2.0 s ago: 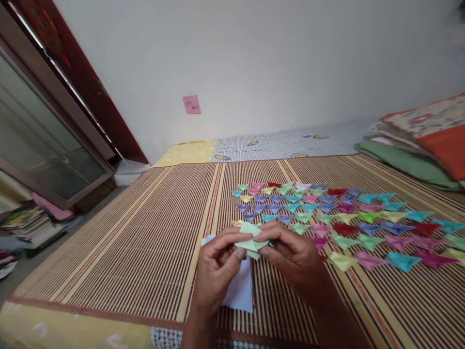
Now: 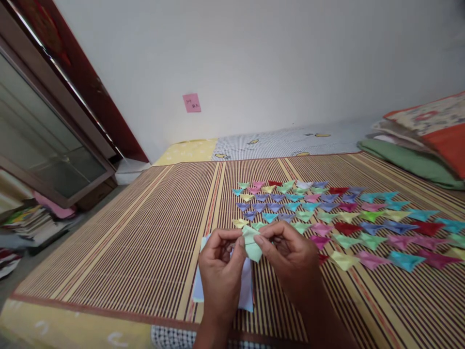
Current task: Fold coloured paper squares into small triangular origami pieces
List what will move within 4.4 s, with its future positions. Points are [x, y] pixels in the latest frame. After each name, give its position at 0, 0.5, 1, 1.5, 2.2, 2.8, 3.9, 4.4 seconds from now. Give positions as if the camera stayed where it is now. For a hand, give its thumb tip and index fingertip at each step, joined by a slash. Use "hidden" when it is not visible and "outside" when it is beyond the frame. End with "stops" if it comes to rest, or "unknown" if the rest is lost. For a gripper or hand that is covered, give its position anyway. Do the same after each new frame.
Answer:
light green origami paper: [251, 243] [251, 244] [251, 244] [254, 248] [262, 248] [253, 245] [253, 241] [253, 229]
left hand: [246, 235]/[243, 237] [245, 236]/[245, 246] [245, 234]/[245, 242] [248, 237]/[247, 242] [260, 240]/[257, 252] [250, 235]/[249, 250] [251, 241]/[245, 242] [252, 238]/[243, 238]
right hand: [258, 236]/[261, 240] [257, 236]/[261, 244] [258, 235]/[252, 234] [257, 234]/[256, 241] [265, 231]/[266, 242] [262, 229]/[261, 242] [256, 241]/[257, 244] [261, 234]/[262, 244]

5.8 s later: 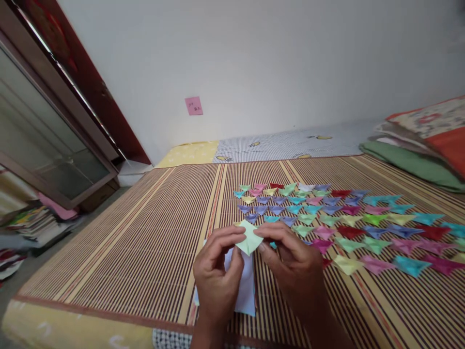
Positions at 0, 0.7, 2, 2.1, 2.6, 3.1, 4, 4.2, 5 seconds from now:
light green origami paper: [248, 238] [250, 237] [251, 239] [251, 240] [251, 246] [254, 249] [251, 253] [252, 254] [258, 251]
left hand: [238, 245]/[247, 240] [243, 244]/[251, 244] [244, 240]/[242, 241] [243, 240]/[240, 242] [244, 241]/[244, 246] [251, 244]/[250, 245] [247, 240]/[247, 249] [248, 241]/[247, 249] [253, 247]/[256, 256]
right hand: [262, 242]/[254, 237] [262, 244]/[264, 251] [265, 240]/[268, 247] [262, 242]/[262, 244] [258, 241]/[255, 247] [260, 240]/[256, 254] [257, 246]/[254, 254] [257, 247]/[255, 255] [263, 243]/[263, 252]

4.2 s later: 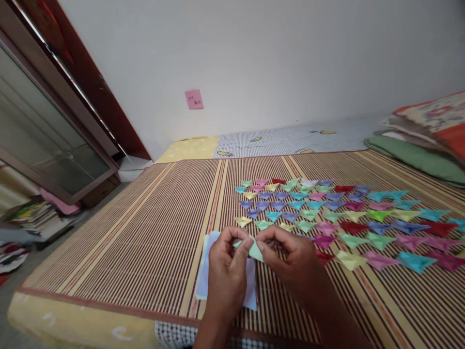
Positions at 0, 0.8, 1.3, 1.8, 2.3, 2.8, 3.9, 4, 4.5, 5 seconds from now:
light green origami paper: [254, 249] [260, 246] [263, 246] [261, 248] [260, 248] [260, 251] [249, 243] [253, 245] [256, 246] [255, 233]
left hand: [250, 236]/[249, 244] [255, 243]/[258, 251] [256, 243]/[263, 247] [257, 241]/[260, 245] [258, 240]/[259, 245] [260, 242]/[260, 245] [245, 236]/[246, 244] [248, 237]/[249, 246] [250, 239]/[250, 246] [254, 237]/[248, 241]
right hand: [259, 242]/[257, 250] [266, 238]/[265, 247] [265, 238]/[265, 246] [266, 238]/[265, 247] [262, 240]/[265, 250] [262, 241]/[266, 253] [252, 247]/[255, 257] [250, 249]/[253, 255] [248, 248]/[253, 260] [256, 237]/[258, 252]

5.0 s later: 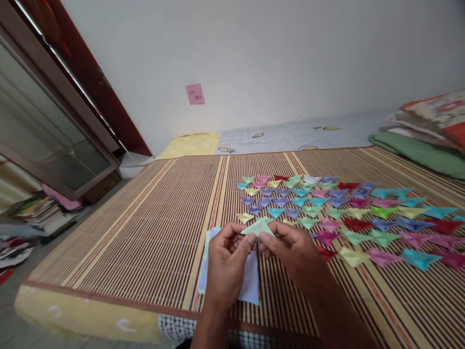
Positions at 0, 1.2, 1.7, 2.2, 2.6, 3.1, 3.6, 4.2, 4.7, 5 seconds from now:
light green origami paper: [259, 229] [250, 226] [253, 232] [261, 238] [258, 236] [258, 234] [252, 235] [260, 234] [258, 229] [257, 234]
left hand: [258, 233]/[252, 237] [244, 225]/[244, 238] [248, 228]/[252, 246] [256, 232]/[257, 249] [253, 232]/[259, 241] [253, 229]/[263, 243] [253, 235]/[261, 230] [255, 237]/[268, 223] [257, 242]/[269, 245] [261, 238]/[251, 238]
right hand: [259, 233]/[261, 247] [258, 231]/[258, 247] [260, 233]/[262, 250] [262, 226]/[264, 243] [262, 225]/[262, 235] [264, 223]/[264, 231] [259, 227]/[260, 225] [268, 230]/[264, 225] [265, 227]/[263, 229] [265, 229]/[262, 230]

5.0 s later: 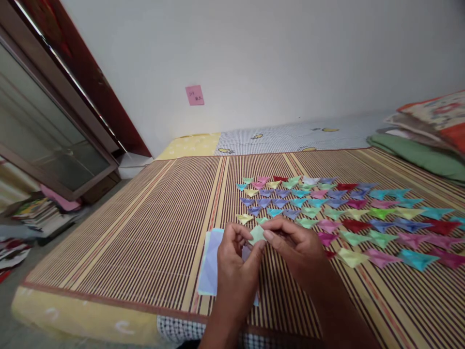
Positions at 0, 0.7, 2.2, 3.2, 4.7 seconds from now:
light green origami paper: [256, 235] [255, 239] [264, 245] [253, 241] [250, 236]
left hand: [260, 239]/[250, 239] [252, 230]/[257, 237] [260, 248]/[266, 241] [249, 239]/[254, 237] [251, 233]/[253, 243]
right hand: [265, 230]/[261, 231] [262, 231]/[259, 238] [264, 227]/[264, 237] [259, 237]/[260, 242] [255, 231]/[257, 246]

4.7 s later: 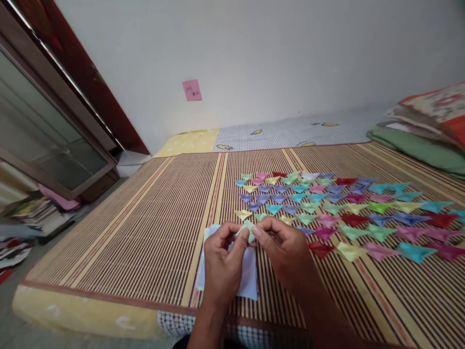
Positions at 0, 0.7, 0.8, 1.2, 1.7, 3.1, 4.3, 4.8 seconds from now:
light green origami paper: [248, 232] [251, 238] [251, 239] [248, 226] [253, 233] [249, 222] stops
left hand: [249, 228]/[251, 238] [257, 236]/[251, 243] [258, 240]/[250, 243] [248, 229]/[242, 232] [257, 232]/[252, 232] [248, 229]/[249, 230] [251, 227]/[241, 226] [244, 226]/[242, 233]
right hand: [253, 227]/[255, 242] [256, 234]/[262, 248] [256, 235]/[262, 247] [250, 232]/[254, 233] [258, 235]/[268, 249] [257, 231]/[254, 235] [258, 228]/[258, 232] [253, 229]/[252, 234]

